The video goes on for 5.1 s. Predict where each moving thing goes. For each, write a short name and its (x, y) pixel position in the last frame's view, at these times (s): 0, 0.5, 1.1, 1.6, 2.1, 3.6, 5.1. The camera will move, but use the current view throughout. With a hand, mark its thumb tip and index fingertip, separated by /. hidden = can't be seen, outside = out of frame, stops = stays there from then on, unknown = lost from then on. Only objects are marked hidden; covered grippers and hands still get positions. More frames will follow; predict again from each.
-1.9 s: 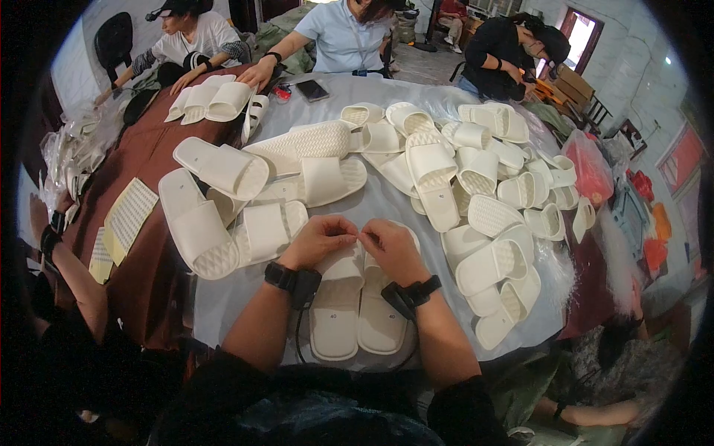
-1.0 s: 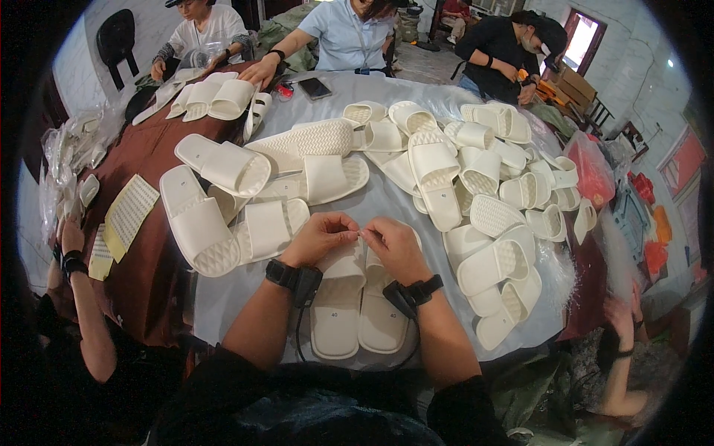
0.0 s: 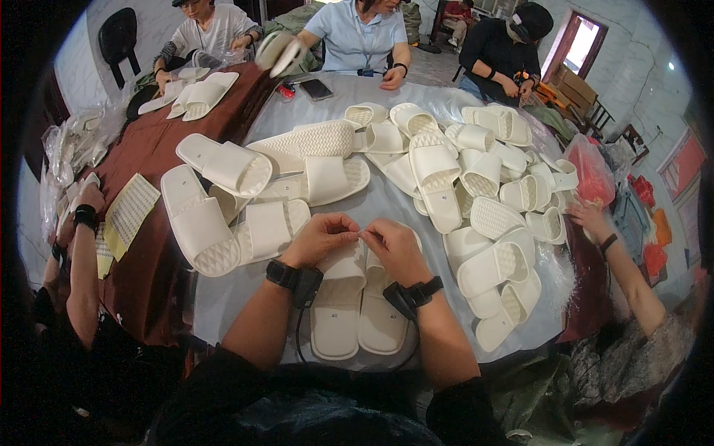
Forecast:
pair of white slide slippers: (361, 299) (361, 299) (361, 299) (361, 299) (361, 299) (564, 207) (552, 231)
left hand: (356, 235)/(357, 232) (357, 236)/(358, 233) (357, 234)/(358, 231) (359, 263)/(361, 257) (289, 265)/(295, 257) (198, 231)/(204, 226) (426, 432)/(422, 431)
right hand: (364, 236)/(373, 236) (364, 237)/(374, 236) (369, 233)/(374, 229) (365, 246)/(362, 227) (412, 268)/(400, 255) (548, 230)/(562, 216) outside

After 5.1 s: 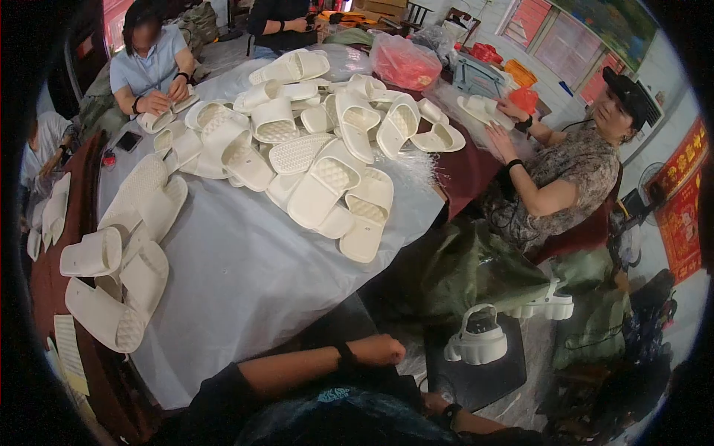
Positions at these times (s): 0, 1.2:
left hand: (396, 361)/(394, 362) (397, 379)/(395, 376)
right hand: (423, 392)/(413, 393) (429, 302)/(415, 305)

